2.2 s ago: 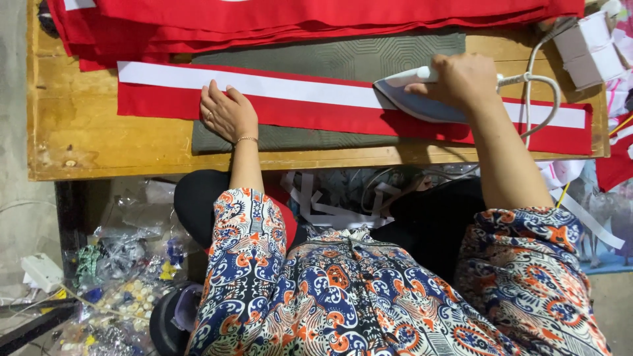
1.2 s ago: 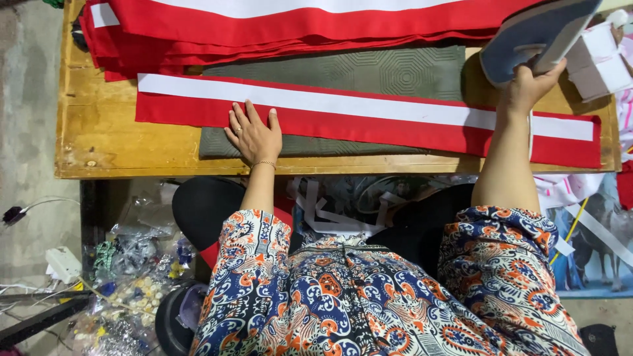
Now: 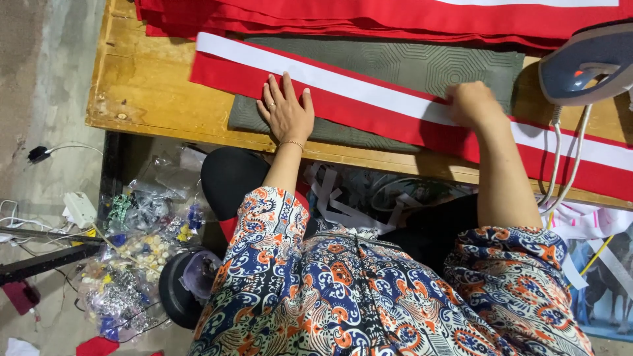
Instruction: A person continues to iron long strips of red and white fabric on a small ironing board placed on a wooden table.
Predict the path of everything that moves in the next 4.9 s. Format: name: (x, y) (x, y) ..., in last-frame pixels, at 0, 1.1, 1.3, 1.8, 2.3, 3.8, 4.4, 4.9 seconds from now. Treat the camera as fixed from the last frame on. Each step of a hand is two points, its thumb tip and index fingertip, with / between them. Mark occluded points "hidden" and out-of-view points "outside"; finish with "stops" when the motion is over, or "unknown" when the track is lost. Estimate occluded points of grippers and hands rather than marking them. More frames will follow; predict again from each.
red fabric strip with white band: (417, 119) (453, 140) (465, 142) (478, 140) (481, 148) (470, 137) (473, 137) (474, 142)
left hand: (307, 93)/(285, 76) (276, 58)/(271, 59) (283, 67)/(285, 75) (286, 79)/(281, 71) (291, 82)/(280, 72) (267, 78)/(272, 72) (271, 78)/(267, 64) (376, 124)/(378, 97)
right hand: (454, 107)/(451, 104) (446, 120)/(450, 117) (466, 123)/(471, 125) (495, 112)/(491, 100) (416, 142)/(422, 118) (450, 115)/(456, 107) (456, 111)/(460, 113) (396, 147)/(422, 109)

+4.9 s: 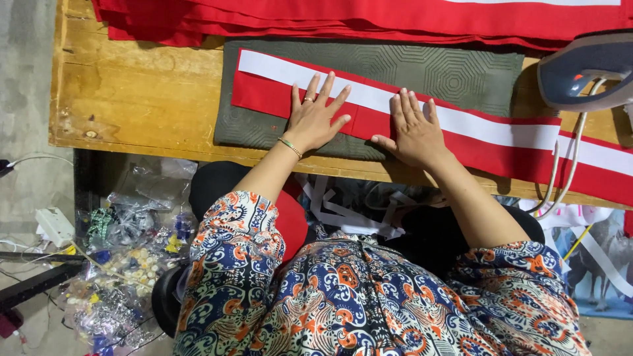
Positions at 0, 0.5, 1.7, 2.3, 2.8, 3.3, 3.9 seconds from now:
blue and white electric iron: (589, 73) (589, 73) hidden (398, 114) (360, 84) (367, 82) (352, 83)
left hand: (349, 118)/(350, 89) (352, 116)/(348, 77) (360, 119)/(361, 89) (319, 84)/(297, 57) (308, 86)/(292, 61) (298, 85)/(281, 64) (269, 72)/(261, 74)
right hand: (371, 141)/(395, 100) (562, 86)/(584, 89) unknown

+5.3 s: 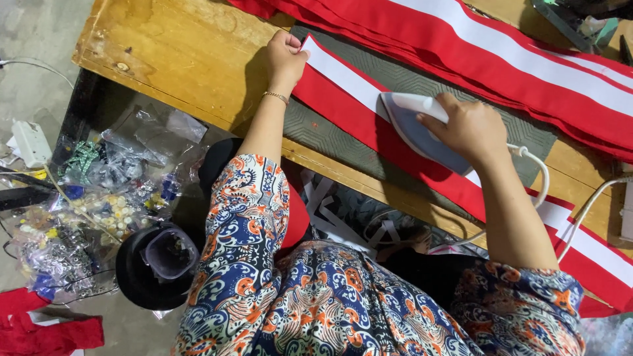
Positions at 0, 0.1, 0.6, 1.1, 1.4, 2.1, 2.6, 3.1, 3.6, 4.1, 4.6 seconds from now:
blue and white electric iron: (427, 129) (418, 120) (361, 77) (360, 72) (344, 73) (455, 150) (409, 116) (352, 68) (337, 56) (390, 89) (416, 104)
left hand: (306, 53)/(299, 47) (306, 52)/(299, 46) (306, 57)/(296, 48) (286, 63)/(289, 47) (293, 66)/(285, 54) (312, 47)/(305, 47) (300, 58)/(298, 42) (291, 62)/(289, 45) (289, 73)/(288, 76) (287, 51)/(293, 51) (309, 70)/(301, 60)
right hand: (422, 118)/(443, 106) (412, 108)/(434, 94) (351, 60)/(372, 41) (349, 57)/(370, 36) (329, 57)/(350, 37) (454, 142)/(473, 128) (403, 103)/(424, 87) (340, 51)/(361, 29) (322, 40)/(344, 16) (383, 79)/(405, 59) (408, 94)/(430, 77)

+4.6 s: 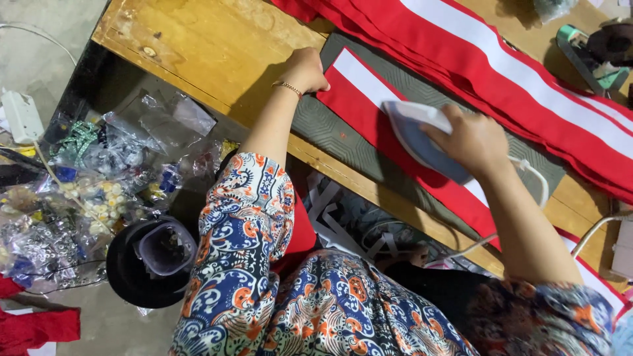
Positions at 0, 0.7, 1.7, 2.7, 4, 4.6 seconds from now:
blue and white electric iron: (429, 138) (382, 94) (483, 195) (369, 72) (362, 68) (469, 176)
left hand: (326, 90)/(320, 79) (321, 90)/(317, 90) (320, 71)/(318, 68) (325, 91)/(313, 85) (324, 88)/(314, 87) (324, 72)/(318, 76)
right hand: (423, 129)/(445, 114) (373, 78)/(394, 58) (485, 189)/(506, 174) (360, 54)/(386, 34) (353, 47)/(378, 29) (469, 168)/(491, 157)

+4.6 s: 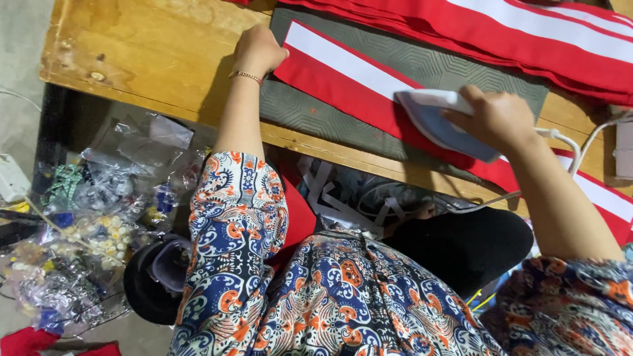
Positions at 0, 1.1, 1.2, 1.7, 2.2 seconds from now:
blue and white electric iron: (445, 122) (343, 59) (372, 82) (474, 140) (342, 66)
left hand: (278, 56)/(273, 60) (279, 69)/(273, 72) (280, 64)/(271, 64) (270, 60)/(270, 60) (275, 70)/(276, 77)
right hand: (443, 114)/(462, 97) (334, 47)/(353, 25) (364, 70)/(381, 49) (475, 133)/(498, 119) (334, 53)/(353, 29)

